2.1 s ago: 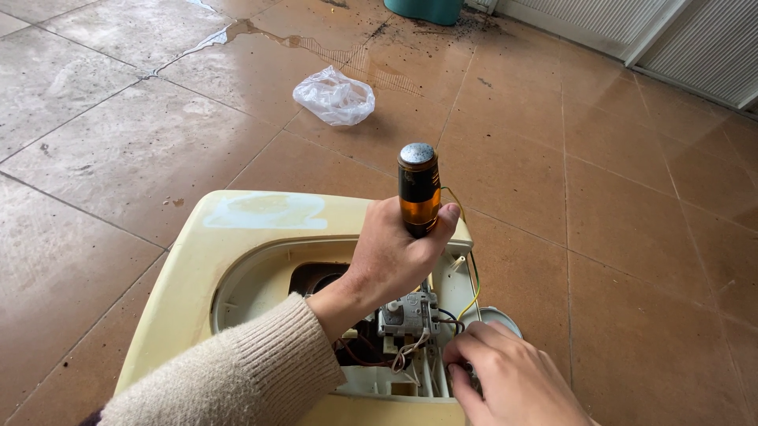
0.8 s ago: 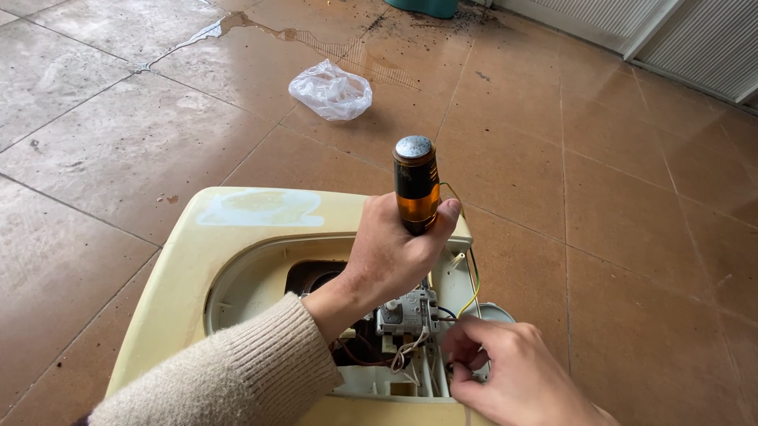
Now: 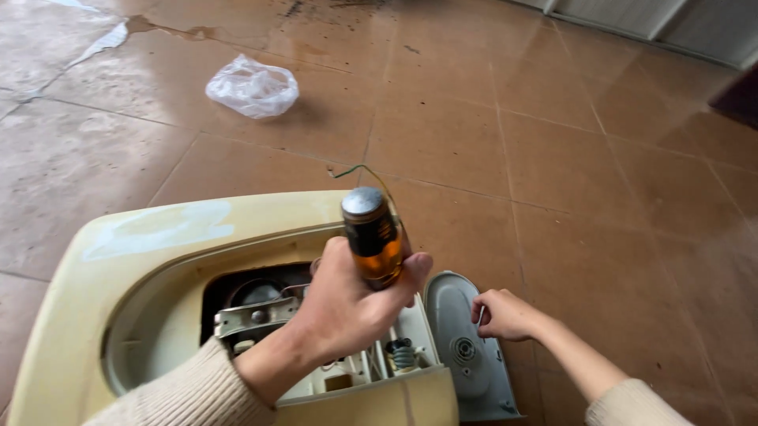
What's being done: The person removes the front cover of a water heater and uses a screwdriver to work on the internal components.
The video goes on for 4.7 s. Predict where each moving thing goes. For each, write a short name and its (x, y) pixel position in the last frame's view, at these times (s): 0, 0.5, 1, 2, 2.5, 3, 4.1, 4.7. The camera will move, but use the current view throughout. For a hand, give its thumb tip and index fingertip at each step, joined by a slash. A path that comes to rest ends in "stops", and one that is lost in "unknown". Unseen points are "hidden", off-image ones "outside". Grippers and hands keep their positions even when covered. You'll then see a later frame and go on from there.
screwdriver with black and amber handle: (379, 263) (379, 270) (404, 265) (473, 247) (459, 282) (472, 270) (460, 286) (449, 275)
small metal screw: (481, 316) (483, 349) hidden hidden hidden hidden hidden hidden
left hand: (422, 256)/(400, 291) (425, 264)/(400, 294) (440, 270)/(403, 299) (454, 326)/(455, 324) (458, 323)/(429, 326) (462, 307)/(428, 315) (463, 311)/(451, 293) (456, 314)/(446, 281)
right hand: (483, 329)/(477, 325) (484, 362)/(481, 359) (463, 252)/(460, 252) (437, 250)/(444, 262) (471, 272)/(444, 231) (448, 271)/(473, 199) (460, 280)/(489, 214) (458, 286)/(485, 222)

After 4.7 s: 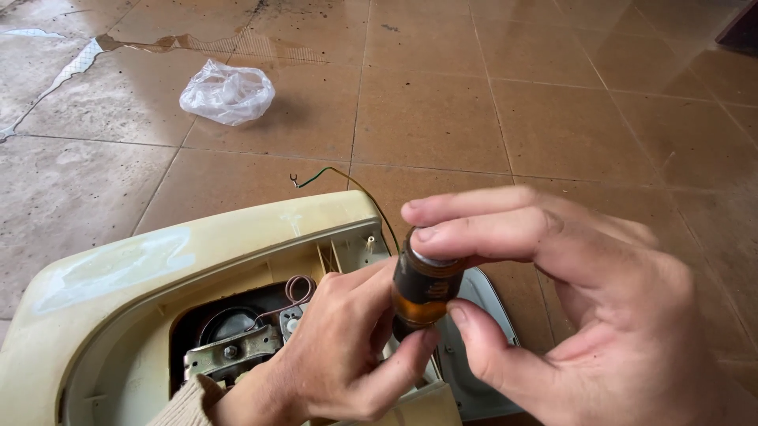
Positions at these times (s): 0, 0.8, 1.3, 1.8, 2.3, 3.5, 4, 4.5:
screwdriver with black and amber handle: (419, 298) (436, 283) (441, 302) (445, 300) (444, 296) (444, 293) (424, 284) (302, 214)
left hand: (438, 339)/(425, 298) (433, 321)/(400, 308) (450, 339)/(421, 299) (444, 339)/(416, 316) (444, 338)/(426, 305) (446, 331)/(407, 316) (441, 324)/(411, 304) (347, 229)/(344, 247)
right hand: (424, 320)/(447, 236) (414, 312)/(443, 219) (425, 330)/(435, 245) (438, 315)/(450, 240) (460, 301)/(473, 236) (452, 298)/(482, 248) (451, 302)/(441, 204) (386, 351)/(442, 360)

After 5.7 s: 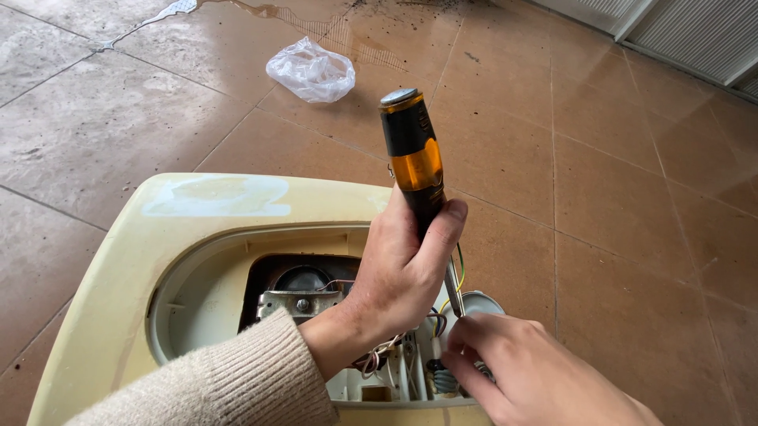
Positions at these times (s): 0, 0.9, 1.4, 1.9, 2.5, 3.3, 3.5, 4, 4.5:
screwdriver with black and amber handle: (424, 192) (419, 185) (418, 183) (419, 183) (406, 179) (297, 211) (390, 245) (439, 270) (454, 296)
left hand: (454, 204)/(436, 223) (450, 199)/(429, 219) (448, 198)/(428, 215) (446, 197)/(428, 214) (440, 197)/(432, 210) (333, 235)/(336, 252) (410, 273)/(403, 273) (456, 309)/(454, 272) (466, 343)/(446, 311)
right hand: (451, 357)/(457, 368) (460, 364)/(447, 369) (451, 354)/(489, 373) (464, 357)/(476, 360) (492, 384)/(490, 382) (474, 312)/(469, 307) (447, 311)/(439, 304) (491, 291)/(489, 218) (449, 323)/(498, 242)

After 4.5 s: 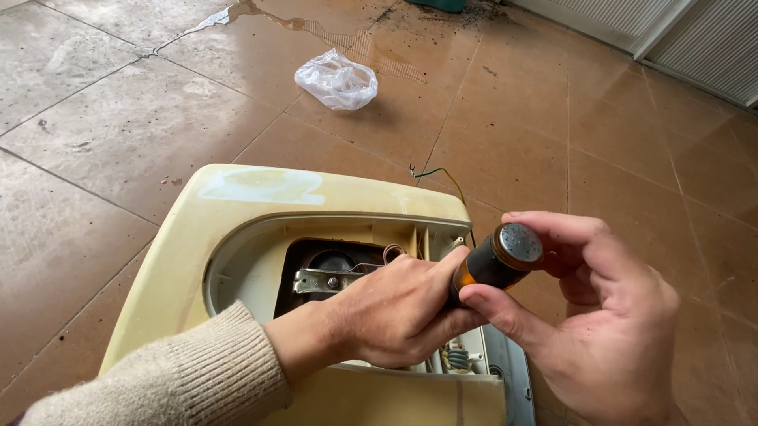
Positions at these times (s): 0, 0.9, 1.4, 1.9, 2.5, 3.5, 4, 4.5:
screwdriver with black and amber handle: (474, 273) (466, 278) (466, 278) (479, 268) (499, 267) (495, 267) (492, 270) (500, 275)
left hand: (483, 315)/(465, 290) (474, 314)/(464, 289) (476, 313)/(465, 286) (483, 314)/(467, 275) (485, 311)/(475, 274) (486, 318)/(474, 267) (472, 308)/(482, 265) (487, 314)/(478, 278)
right hand: (469, 294)/(514, 226) (459, 299)/(501, 233) (461, 298)/(503, 228) (476, 287)/(507, 201) (500, 282)/(521, 223) (515, 264)/(564, 218) (525, 267)/(556, 231) (524, 277)/(556, 233)

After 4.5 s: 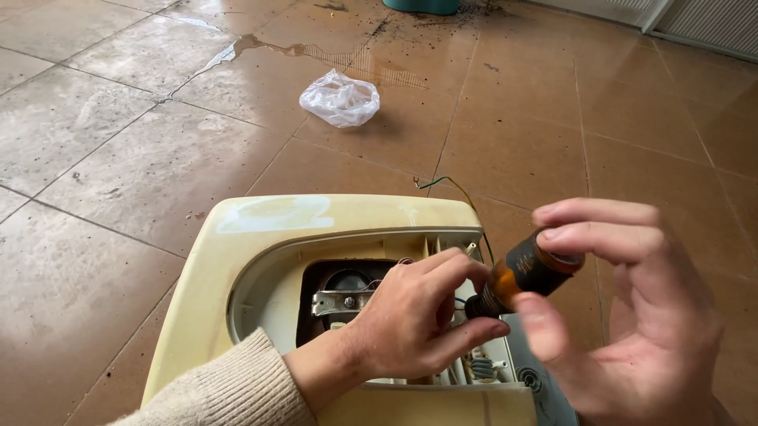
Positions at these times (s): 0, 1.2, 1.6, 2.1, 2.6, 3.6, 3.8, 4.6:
screwdriver with black and amber handle: (507, 288) (498, 281) (501, 286) (436, 296) (357, 207) (377, 210) stops
left hand: (500, 327)/(488, 290) (503, 329)/(478, 290) (500, 331)/(482, 296) (477, 299)/(437, 301) (404, 205)/(376, 236) (416, 209)/(380, 243) stops
right hand: (529, 289)/(555, 242) (506, 287)/(548, 239) (496, 296)/(560, 248) (524, 308)/(498, 272) (445, 338)/(465, 342) (448, 339)/(466, 338) (459, 344)/(456, 333) (447, 339)/(462, 336)

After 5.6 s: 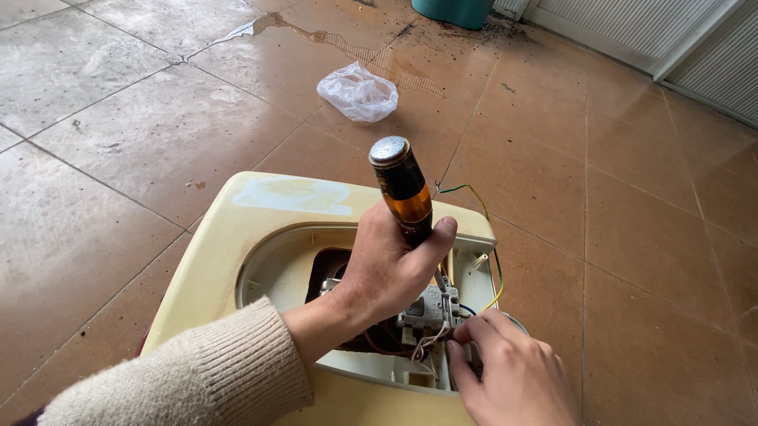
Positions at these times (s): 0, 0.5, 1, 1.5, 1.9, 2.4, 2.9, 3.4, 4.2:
screwdriver with black and amber handle: (412, 215) (413, 216) (413, 218) (387, 188) (369, 167) (371, 171) (379, 176) (392, 189) (399, 196)
left hand: (447, 221)/(410, 243) (446, 221)/(409, 246) (447, 222)/(410, 246) (429, 195)/(398, 224) (410, 178)/(381, 196) (415, 186)/(381, 208) (420, 192)/(388, 213) (427, 201)/(400, 218) (432, 208)/(394, 227)
right hand: (451, 349)/(461, 348) (452, 348)/(465, 351) (451, 347)/(460, 345) (466, 360)/(450, 352) (469, 345)/(460, 338) (537, 364)/(539, 359) outside (526, 298)/(523, 307) (490, 325)/(499, 331)

